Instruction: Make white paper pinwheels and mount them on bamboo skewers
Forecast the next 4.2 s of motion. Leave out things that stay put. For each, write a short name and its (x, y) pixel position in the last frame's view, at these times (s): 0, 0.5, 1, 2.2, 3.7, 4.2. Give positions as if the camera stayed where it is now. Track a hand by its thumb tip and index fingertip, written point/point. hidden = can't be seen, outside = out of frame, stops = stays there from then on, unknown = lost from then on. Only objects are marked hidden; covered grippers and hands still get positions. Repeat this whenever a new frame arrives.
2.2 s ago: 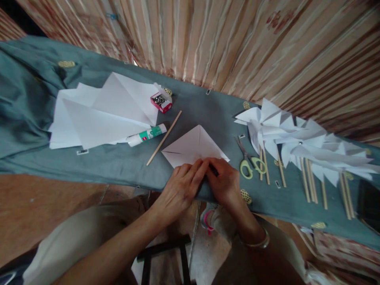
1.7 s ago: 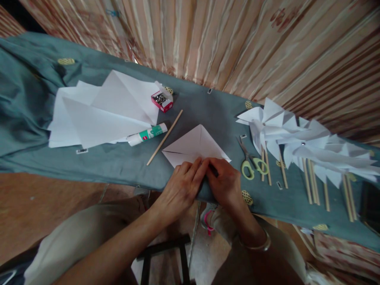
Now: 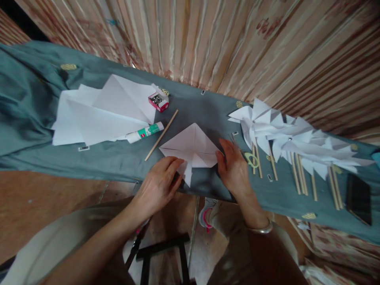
white paper pinwheel: (192, 151) (192, 155) (198, 164) (195, 165) stops
left hand: (181, 175)/(186, 164) (173, 171)/(178, 156) (175, 172)/(173, 153) (192, 190)/(198, 184) (191, 190)/(195, 171) (193, 190)/(198, 172)
right hand: (217, 152)/(216, 140) (219, 166)/(213, 160) (228, 182)/(221, 175) (217, 184)/(209, 182) (202, 167)/(199, 163) (202, 166)/(199, 163)

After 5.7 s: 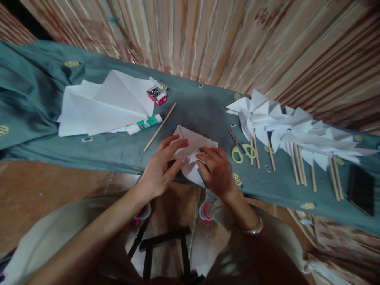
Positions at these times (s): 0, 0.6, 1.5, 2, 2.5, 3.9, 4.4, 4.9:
left hand: (187, 160)/(187, 146) (179, 169)/(171, 145) (186, 161)/(191, 152) (187, 163)/(190, 157) (188, 165)/(190, 155) (193, 167)/(193, 149) (197, 165)/(193, 149) (188, 151)/(191, 139)
right hand: (199, 159)/(194, 156) (211, 144)/(206, 138) (210, 169)/(202, 168) (204, 159)/(198, 159) (198, 152)/(194, 149) (196, 151)/(193, 151) (205, 150)/(201, 147) (216, 141)/(211, 134)

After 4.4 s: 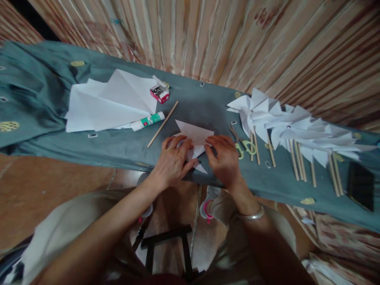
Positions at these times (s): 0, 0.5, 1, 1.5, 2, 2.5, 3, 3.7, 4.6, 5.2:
white paper pinwheel: (194, 143) (192, 142) (185, 142) (185, 135) (192, 130) (194, 127) (192, 128) (195, 139) stops
left hand: (198, 159)/(195, 145) (190, 145)/(193, 134) (177, 151)/(173, 138) (180, 137)/(172, 120) (181, 125)/(182, 119) (173, 119)/(185, 122) (186, 128)/(189, 126) (190, 147)/(194, 137) (190, 143)/(193, 134) (193, 144)/(196, 132)
right hand: (207, 145)/(203, 142) (218, 136)/(212, 130) (212, 133)/(208, 132) (208, 158)/(206, 149) (205, 167)/(207, 145) (206, 160)/(211, 136) (207, 151)/(199, 144) (207, 150)/(202, 150) (202, 143)/(202, 138) (202, 142)/(202, 138)

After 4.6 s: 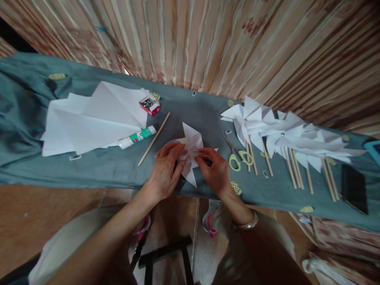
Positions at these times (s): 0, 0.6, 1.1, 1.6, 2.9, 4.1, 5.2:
left hand: (185, 161)/(188, 149) (188, 161)/(191, 147) (190, 164)/(194, 150) (190, 165)/(193, 150) (185, 156)/(188, 139) (176, 169)/(169, 155) (171, 182)/(180, 161)
right hand: (197, 157)/(197, 152) (198, 156)/(197, 151) (197, 157)/(197, 151) (198, 156)/(195, 155) (190, 160)/(188, 155) (205, 151)/(196, 147) (146, 103)/(149, 102)

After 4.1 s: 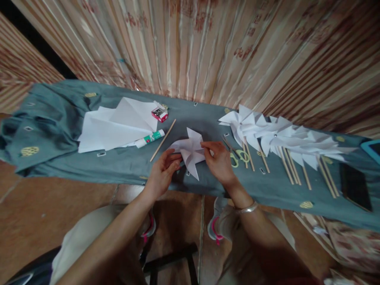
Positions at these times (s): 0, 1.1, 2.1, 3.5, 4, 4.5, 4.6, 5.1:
small metal thumbtack: hidden hidden hidden hidden (222, 154) (207, 144) (202, 142) (201, 144)
left hand: (182, 161)/(176, 152) (178, 170)/(185, 154) (179, 171)/(185, 156) (207, 173)/(206, 172) (200, 164)/(198, 172) (179, 161)/(180, 159) (183, 158)/(186, 157) (196, 154)/(198, 149)
right hand: (205, 148)/(198, 146) (157, 112)/(159, 112) (157, 108)/(157, 110) (206, 175)/(204, 169) (223, 159)/(224, 156) (205, 146)/(206, 143) (201, 145)/(202, 143) (200, 145)/(200, 144)

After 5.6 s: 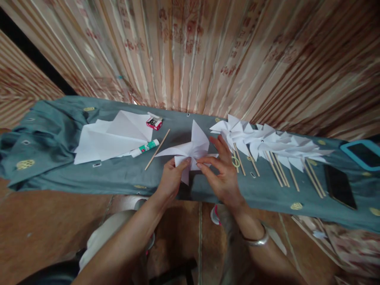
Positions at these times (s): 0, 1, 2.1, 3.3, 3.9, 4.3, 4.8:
left hand: (194, 159)/(192, 156) (195, 162)/(195, 162) (195, 164)/(194, 166) (198, 163)/(195, 162) (195, 163)/(193, 160) stops
right hand: (200, 164)/(195, 163) (196, 162)/(192, 162) (197, 162)/(194, 161) (198, 161)/(202, 146) (195, 162)/(194, 154) stops

